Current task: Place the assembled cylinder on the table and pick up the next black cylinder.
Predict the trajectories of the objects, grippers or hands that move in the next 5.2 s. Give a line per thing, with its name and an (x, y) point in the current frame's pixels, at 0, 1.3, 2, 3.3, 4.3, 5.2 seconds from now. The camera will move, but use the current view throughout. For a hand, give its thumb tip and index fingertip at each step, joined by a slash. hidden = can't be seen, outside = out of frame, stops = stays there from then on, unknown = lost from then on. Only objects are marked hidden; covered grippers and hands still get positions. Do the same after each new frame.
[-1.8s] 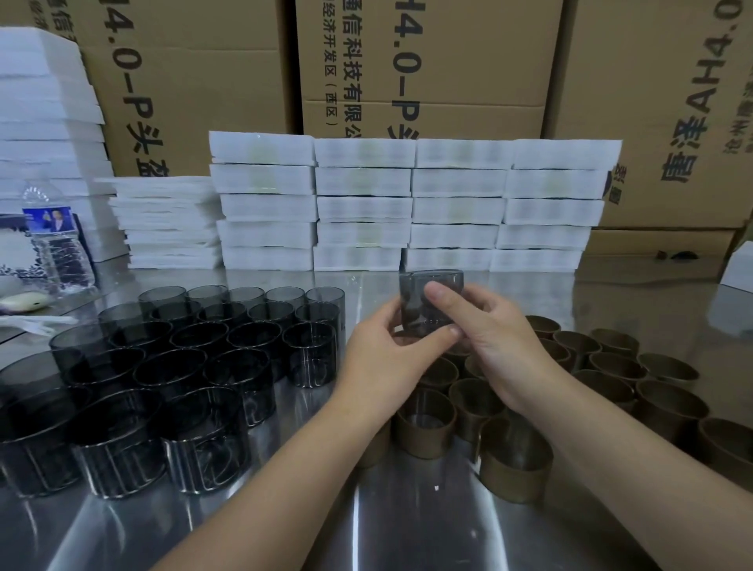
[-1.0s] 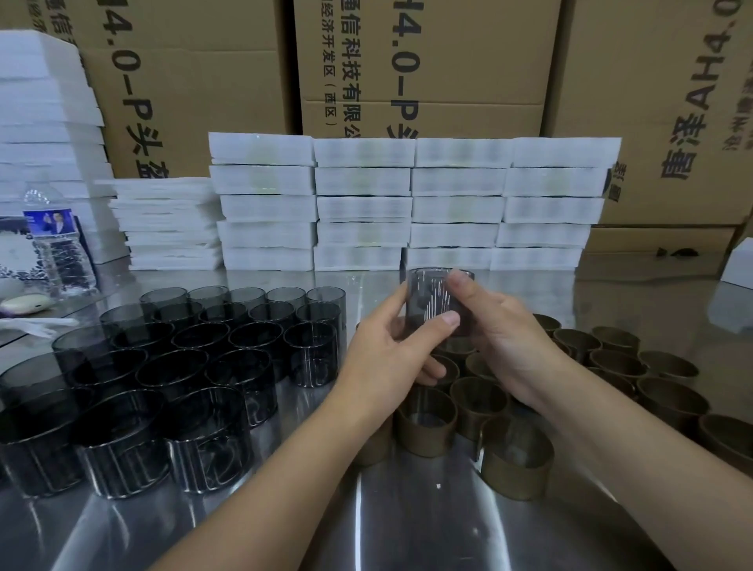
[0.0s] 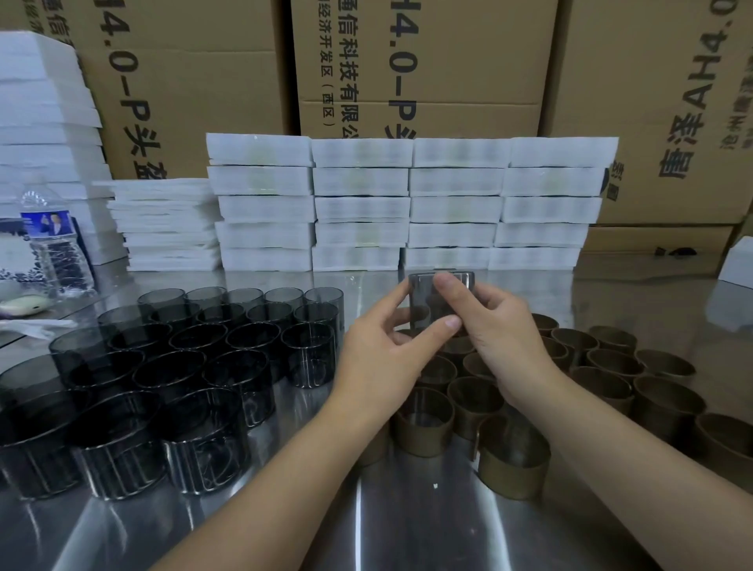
left hand: (455, 318)/(418, 267) (467, 325)/(441, 269) (457, 315)/(454, 279) (416, 276)/(464, 320) (407, 283)/(431, 261) (414, 289)/(440, 271)
right hand: (443, 279)/(426, 296) (442, 267)/(426, 292) (458, 259)/(415, 288) (406, 319)/(429, 253) (417, 300)/(426, 273) (442, 270)/(429, 284)

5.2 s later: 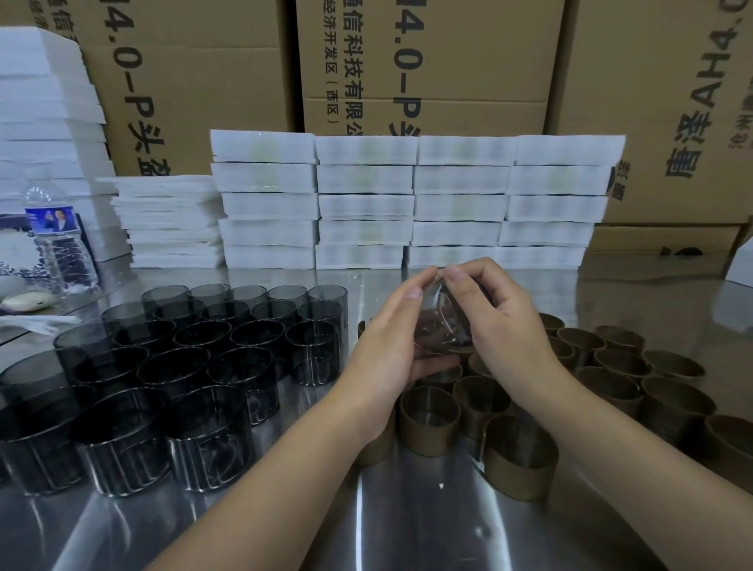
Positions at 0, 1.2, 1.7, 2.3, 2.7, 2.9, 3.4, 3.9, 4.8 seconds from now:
smoky black glass cylinder: (445, 316) (376, 272) (344, 258) (367, 276) (399, 309) (402, 310) (393, 289) (395, 288) (405, 284)
brown ring sleeve: (375, 444) (375, 444) (375, 374) (450, 298) (426, 284) (422, 289) (428, 277) (428, 289) (415, 284)
left hand: (420, 287)/(447, 269) (380, 260)/(363, 235) (341, 245)/(322, 221) (369, 257)/(368, 258) (378, 255)/(413, 280) (402, 252)/(424, 274) (426, 285)/(391, 255) (444, 313)/(404, 243) (430, 285)/(411, 247)
right hand: (450, 268)/(436, 282) (381, 405)/(390, 389) (374, 389)/(377, 393) (436, 290)/(466, 323) (419, 307)/(442, 264) (410, 314)/(434, 262) (421, 286)/(431, 257) (435, 282)/(431, 259) (450, 275)/(428, 266)

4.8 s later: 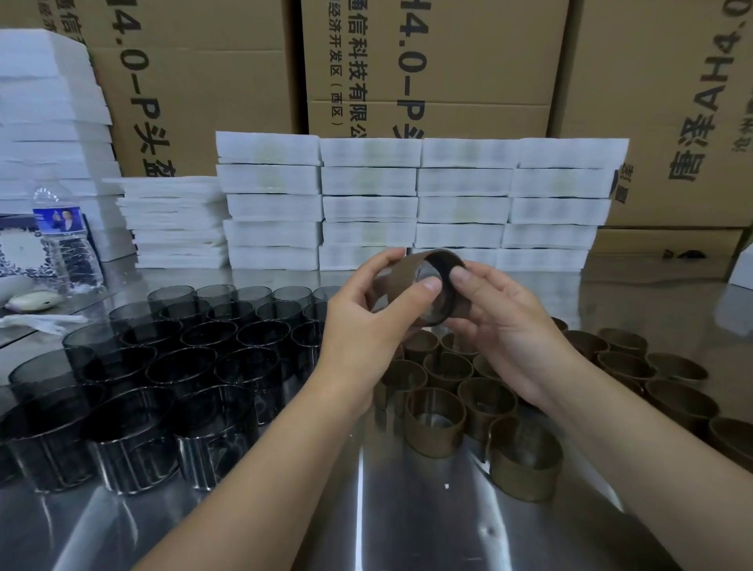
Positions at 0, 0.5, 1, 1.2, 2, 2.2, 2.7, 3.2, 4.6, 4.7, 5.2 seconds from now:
smoky black glass cylinder: (412, 286) (446, 300) (459, 301) (459, 301) (459, 316) (460, 310) (438, 313) (428, 316) (424, 320) (417, 310) (425, 254)
brown ring sleeve: (424, 286) (449, 300) (456, 302) (455, 303) (457, 321) (456, 314) (438, 317) (428, 317) (424, 321) (417, 312) (426, 252)
left hand: (437, 287)/(418, 249) (459, 292)/(440, 257) (458, 287)/(445, 257) (453, 286)/(443, 256) (438, 304)/(457, 309) (425, 278)/(458, 284) (396, 263)/(450, 292) (377, 266)/(423, 295) (393, 284)/(428, 297) (397, 288)/(412, 293) (502, 372)/(488, 350)
right hand: (456, 277)/(434, 268) (476, 255)/(419, 284) (478, 251)/(425, 276) (476, 251)/(422, 279) (456, 268)/(432, 294) (465, 260)/(436, 286) (452, 261)/(422, 286) (450, 261)/(423, 313) (440, 262)/(414, 298) (437, 264)/(418, 309) (433, 260)/(433, 260)

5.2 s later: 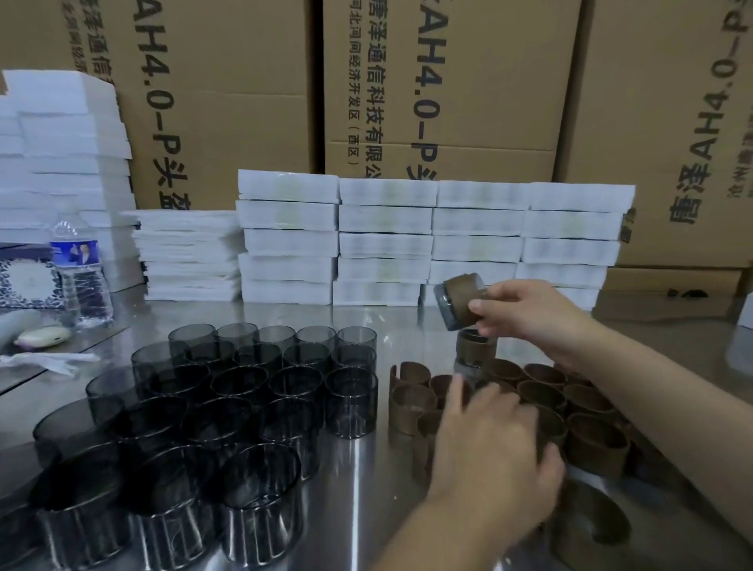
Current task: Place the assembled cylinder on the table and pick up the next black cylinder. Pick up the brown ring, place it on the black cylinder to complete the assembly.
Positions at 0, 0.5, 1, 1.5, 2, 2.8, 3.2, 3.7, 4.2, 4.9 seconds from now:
smoky black glass cylinder: (461, 301) (457, 315) (453, 328) (449, 341) stops
brown ring sleeve: (464, 300) (454, 319) (447, 335) (441, 348) stops
smoky black glass cylinder: (351, 401) (351, 401) (351, 401) hidden hidden (476, 377) (468, 379) (470, 380) (482, 387) (507, 388)

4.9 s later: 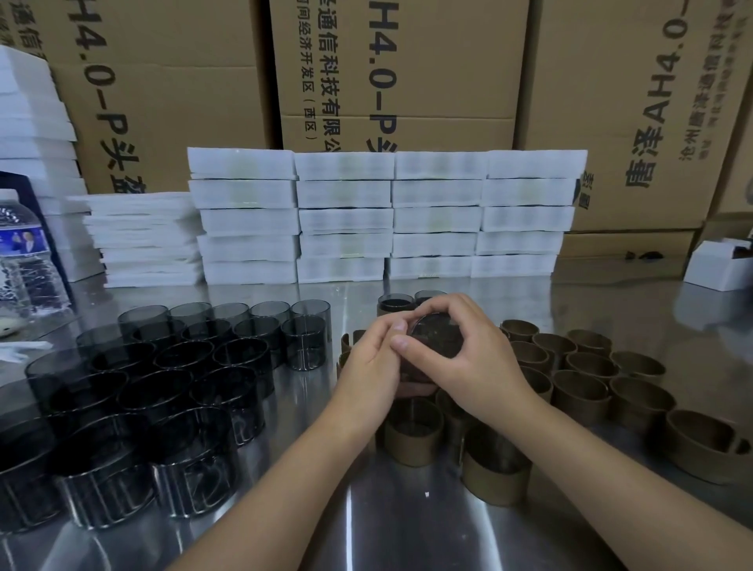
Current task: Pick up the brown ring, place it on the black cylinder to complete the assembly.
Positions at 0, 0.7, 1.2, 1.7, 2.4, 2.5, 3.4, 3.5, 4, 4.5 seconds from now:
smoky black glass cylinder: (431, 341) (432, 349) (423, 352) (409, 347) (397, 343) (397, 344) (420, 341) (425, 340) (427, 344) (435, 333)
left hand: (398, 317)/(428, 315) (406, 321)/(433, 316) (391, 320)/(424, 311) (372, 318)/(408, 313) (358, 323)/(392, 314) (360, 324)/(393, 316) (384, 318)/(415, 308) (390, 320)/(418, 312) (401, 322)/(425, 313) (444, 341)/(417, 299)
right hand: (390, 338)/(410, 316) (416, 313)/(417, 326) (424, 302)/(414, 314) (418, 307)/(402, 314) (412, 322)/(385, 306) (413, 325)/(385, 306) (388, 349)/(401, 304) (393, 337)/(407, 309) (435, 293)/(419, 313) (465, 285)/(433, 300)

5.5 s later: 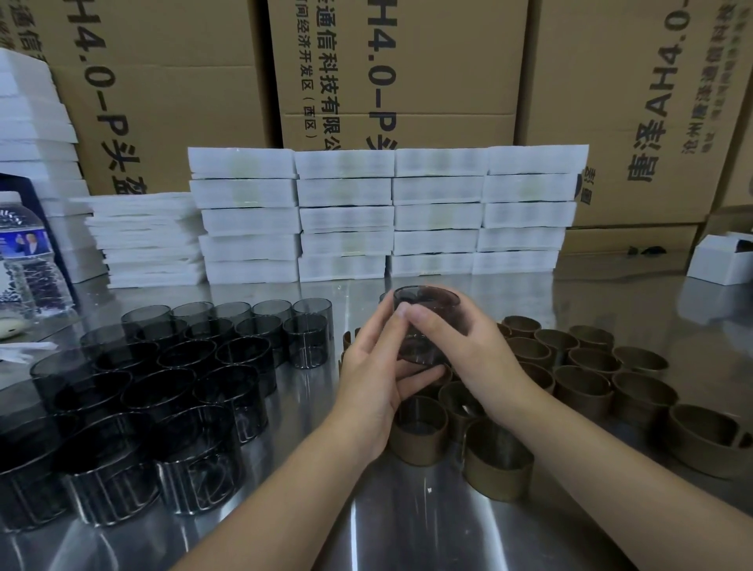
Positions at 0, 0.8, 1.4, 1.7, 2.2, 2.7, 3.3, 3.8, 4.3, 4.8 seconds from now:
smoky black glass cylinder: (427, 324) (432, 310) (427, 312) (440, 311) (437, 317) (437, 311) (436, 311) (442, 308) (431, 309) (433, 311)
left hand: (417, 313)/(417, 290) (435, 323)/(431, 289) (462, 332)/(435, 305) (451, 348)/(412, 285) (452, 342)/(407, 280) (454, 333)/(425, 291) (465, 339)/(431, 295) (457, 334)/(419, 291) (437, 333)/(410, 267) (435, 333)/(409, 268)
right hand: (414, 312)/(408, 290) (444, 278)/(400, 306) (418, 291)/(404, 314) (423, 293)/(422, 301) (435, 289)/(417, 310) (452, 270)/(408, 304) (445, 272)/(407, 304) (450, 279)/(420, 301) (448, 272)/(401, 304) (460, 267)/(400, 299)

